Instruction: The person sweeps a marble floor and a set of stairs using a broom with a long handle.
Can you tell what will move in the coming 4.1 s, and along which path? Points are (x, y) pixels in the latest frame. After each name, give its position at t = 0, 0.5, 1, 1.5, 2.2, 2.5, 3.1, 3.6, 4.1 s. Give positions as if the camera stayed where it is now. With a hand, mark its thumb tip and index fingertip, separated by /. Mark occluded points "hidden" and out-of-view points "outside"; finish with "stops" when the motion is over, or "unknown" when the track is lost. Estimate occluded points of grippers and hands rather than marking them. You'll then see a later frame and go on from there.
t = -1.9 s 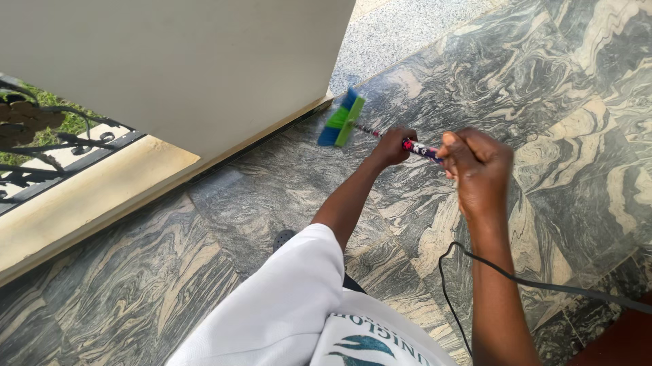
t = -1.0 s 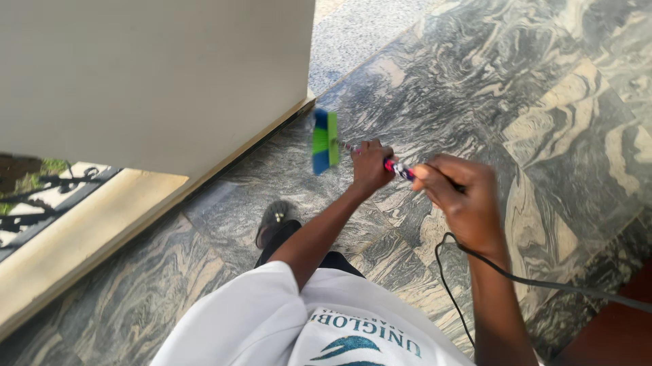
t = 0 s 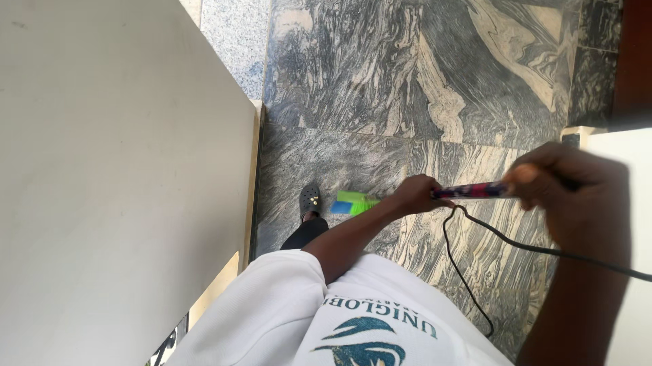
green and blue broom with floral handle: (369, 202) (363, 122) (447, 195) (394, 219) (402, 129) (443, 165) (377, 105) (496, 193) (432, 149)
left hand: (452, 208)/(440, 203) (401, 156)/(394, 153) (522, 255)/(506, 243) (434, 247)/(432, 247) (424, 161)/(421, 160) (459, 192)/(461, 191) (393, 135)/(387, 135) (515, 237)/(512, 233) (433, 184)/(433, 184)
right hand: (524, 169)/(521, 180) (480, 214)/(472, 219) (579, 266)/(558, 276) (536, 227)/(522, 234) (558, 227)/(550, 243) outside (497, 184)/(486, 200) outside (582, 245)/(559, 249)

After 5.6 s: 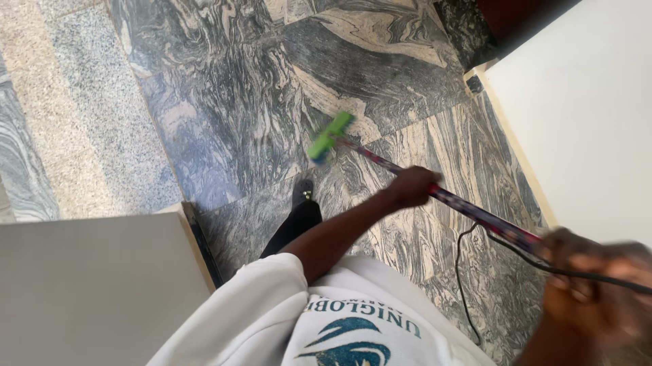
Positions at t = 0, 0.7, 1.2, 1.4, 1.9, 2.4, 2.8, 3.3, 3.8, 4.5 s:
green and blue broom with floral handle: (389, 166) (316, 82) (350, 45) (427, 37) (487, 40) (431, 32) outside outside outside outside
left hand: (427, 193)/(433, 189) (353, 125)/(353, 125) (396, 91)/(384, 96) (472, 93)/(464, 91) (496, 107)/(497, 105) (442, 90)/(438, 87) (572, 50)/(566, 51) (497, 23)/(498, 23) (440, 26)/(436, 22) (476, 10)/(473, 9)
right hand: (614, 272)/(578, 273) (437, 76)/(422, 83) (558, 26)/(516, 45) outside/(634, 7) outside (649, 28)/(623, 34) outside outside outside outside

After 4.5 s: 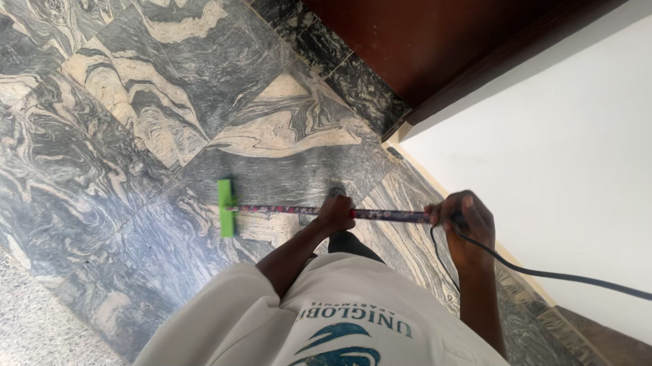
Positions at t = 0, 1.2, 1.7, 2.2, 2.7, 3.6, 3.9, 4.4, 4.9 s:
green and blue broom with floral handle: (308, 210) (367, 130) (304, 151) (382, 28) (268, 86) outside outside outside outside
left hand: (349, 220)/(346, 217) (398, 147)/(404, 146) (341, 151)/(340, 153) (433, 53)/(430, 47) (318, 104)/(321, 98) (343, 18)/(348, 18) (327, 15)/(328, 14) outside outside
right hand: (472, 197)/(449, 210) (545, 87)/(503, 103) (459, 83)/(440, 100) (524, 8)/(506, 20) outside/(385, 9) outside outside outside outside

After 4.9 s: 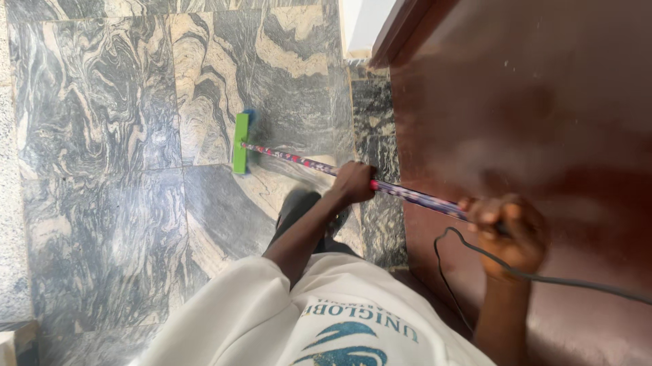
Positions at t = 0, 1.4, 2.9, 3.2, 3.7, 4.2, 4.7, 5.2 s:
green and blue broom with floral handle: (326, 168) (251, 84) outside (252, 6) (273, 13) outside outside outside
left hand: (369, 187)/(368, 185) (316, 119)/(319, 117) (338, 33)/(339, 31) (310, 37)/(313, 34) (333, 37)/(334, 33) outside outside outside
right hand: (517, 211)/(492, 225) (436, 10)/(408, 35) outside outside outside outside outside outside

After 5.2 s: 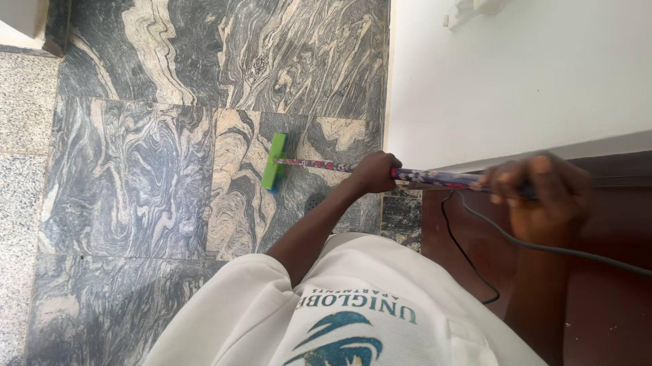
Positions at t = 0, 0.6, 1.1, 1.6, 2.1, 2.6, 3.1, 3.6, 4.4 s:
green and blue broom with floral handle: (344, 168) (364, 144) (306, 134) (405, 95) (351, 68) (435, 9) (347, 59) outside outside
left hand: (390, 180)/(390, 178) (405, 164)/(405, 165) (349, 146)/(350, 148) (438, 124)/(440, 125) (383, 100)/(383, 101) (461, 49)/(464, 46) (372, 96)/(372, 95) outside (337, 24)/(338, 24)
right hand: (553, 166)/(514, 187) (500, 138)/(475, 151) (452, 117)/(437, 131) (535, 78)/(512, 97) (512, 22)/(491, 47) outside (490, 5)/(476, 29) outside outside

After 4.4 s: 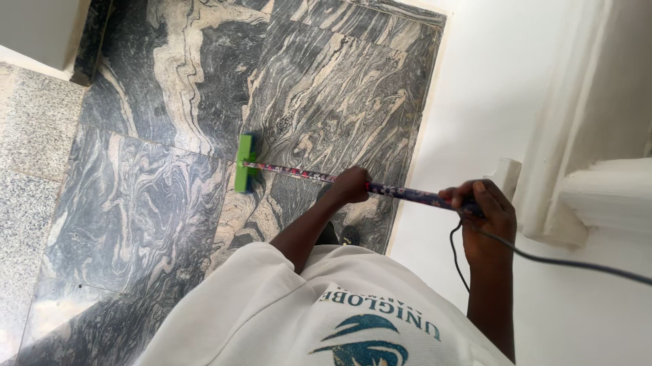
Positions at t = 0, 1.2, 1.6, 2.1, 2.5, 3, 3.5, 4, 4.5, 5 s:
green and blue broom with floral handle: (324, 177) (420, 122) (490, 96) (410, 99) (470, 77) (470, 33) (433, 36) outside outside outside
left hand: (361, 190)/(362, 191) (458, 145)/(458, 147) (509, 137)/(511, 140) (429, 133)/(431, 136) (499, 116)/(503, 117) (487, 73)/(492, 75) (454, 69)/(453, 71) outside outside/(428, 1) outside
right hand: (482, 183)/(463, 190) outside outside (590, 84)/(576, 84) outside outside outside outside outside outside

